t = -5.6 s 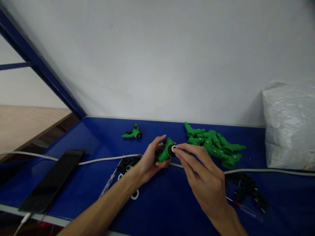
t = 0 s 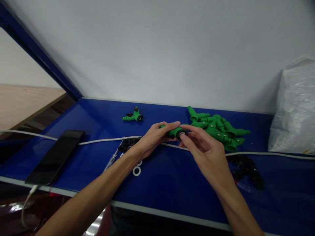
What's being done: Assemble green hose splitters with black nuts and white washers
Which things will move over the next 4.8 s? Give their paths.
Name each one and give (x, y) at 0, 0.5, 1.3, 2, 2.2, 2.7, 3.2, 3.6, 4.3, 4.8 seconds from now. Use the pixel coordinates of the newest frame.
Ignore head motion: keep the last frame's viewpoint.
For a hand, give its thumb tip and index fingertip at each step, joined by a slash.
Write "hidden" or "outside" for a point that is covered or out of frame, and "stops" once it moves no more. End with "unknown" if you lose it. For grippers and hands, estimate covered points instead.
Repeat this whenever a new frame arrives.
left hand: (180, 121)/(174, 132) (181, 123)/(173, 132) (181, 124)/(174, 133) (181, 126)/(185, 123) (182, 123)/(185, 124) (182, 124)/(184, 123) (182, 124)/(182, 120) (181, 125)/(181, 120) (182, 122)/(184, 122) (178, 121)/(176, 118)
right hand: (180, 136)/(179, 128) (180, 137)/(179, 130) (181, 137)/(180, 132) (184, 134)/(182, 128) (180, 137)/(177, 130) (177, 139)/(178, 132) (177, 140)/(180, 137) (177, 141)/(181, 139) (181, 137)/(180, 131) (180, 136)/(183, 132)

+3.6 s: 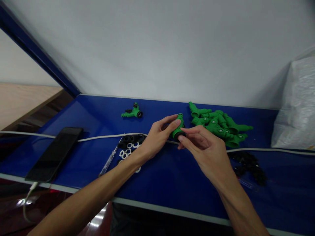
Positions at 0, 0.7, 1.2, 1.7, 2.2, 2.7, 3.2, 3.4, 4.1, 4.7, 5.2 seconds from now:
left hand: (182, 121)/(182, 116) (183, 117)/(184, 118) (179, 116)/(176, 114) (180, 116)/(176, 113) (179, 117)/(175, 114) (179, 119)/(174, 114) (179, 116)/(183, 123) (181, 116)/(186, 121) (181, 115)/(182, 121) (182, 115)/(179, 118) (183, 116)/(179, 116)
right hand: (178, 137)/(182, 136) (181, 133)/(181, 127) (181, 133)/(184, 128) (181, 133)/(184, 130) (181, 135)/(189, 138) (180, 135)/(189, 139) (173, 138)/(181, 127) (176, 137)/(180, 125) (180, 133)/(177, 127) (181, 132)/(183, 134) (182, 134)/(187, 139)

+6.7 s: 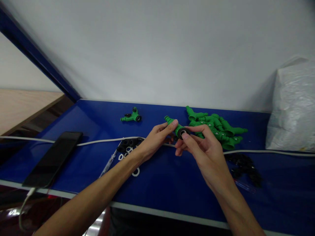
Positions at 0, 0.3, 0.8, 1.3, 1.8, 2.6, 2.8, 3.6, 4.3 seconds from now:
white washer: (183, 133) (182, 133) (181, 133) (180, 132) (179, 138) hidden hidden (178, 137) hidden
right hand: (182, 133)/(186, 132) (182, 134)/(188, 135) (181, 135)/(188, 135) (185, 134)/(183, 126) (177, 137)/(180, 133) (179, 137)/(183, 137) (178, 138)/(181, 136) (178, 137)/(181, 130) (184, 133)/(185, 128)

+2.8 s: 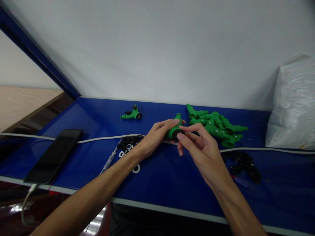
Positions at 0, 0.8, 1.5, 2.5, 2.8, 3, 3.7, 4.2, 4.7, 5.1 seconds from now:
green Y hose splitter with black nut: (175, 129) (173, 129) (176, 125) (167, 121) (144, 119) (141, 122) stops
green Y hose splitter body: (231, 135) (231, 135) (231, 135) (231, 135) (231, 135) (231, 135) (231, 135) (224, 133) (172, 169) (166, 161)
left hand: (180, 120)/(185, 126) (176, 117)/(179, 127) (174, 123)/(169, 120) (174, 122)/(170, 113) (152, 120)/(151, 113) (173, 137)/(175, 132) (197, 126)/(193, 141) (188, 120)/(188, 131) (187, 118)/(186, 128) (184, 132)/(182, 135)
right hand: (178, 135)/(181, 133) (178, 134)/(181, 127) (184, 130)/(185, 125) (176, 133)/(177, 128) (177, 132)/(176, 130) (178, 132)/(176, 131) (191, 124)/(182, 128) (213, 134)/(217, 129) (165, 178)/(172, 170) (220, 174)/(219, 166)

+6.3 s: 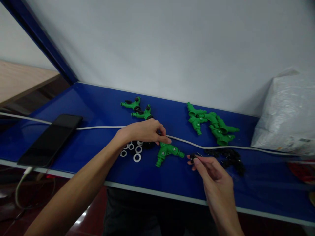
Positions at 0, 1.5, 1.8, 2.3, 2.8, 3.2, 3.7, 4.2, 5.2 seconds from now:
small black valve knob: (193, 158) (194, 159) (193, 159) (191, 160) (187, 156) (180, 153) (173, 151) (173, 150) (171, 152)
left hand: (172, 143)/(164, 144) (176, 144)/(169, 144) (175, 144)/(169, 144) (175, 144)/(168, 144) (176, 145)/(166, 145) (175, 145)/(164, 145) (174, 145)/(164, 145) (174, 145)/(164, 145) (160, 160)/(164, 140)
right hand: (194, 159)/(194, 160) (193, 163)/(195, 155) (190, 163)/(195, 156) (190, 164)/(193, 156) (183, 158)/(184, 151) (177, 157)/(176, 150) (174, 152)/(172, 151) (174, 152)/(172, 155) (171, 155)/(169, 153)

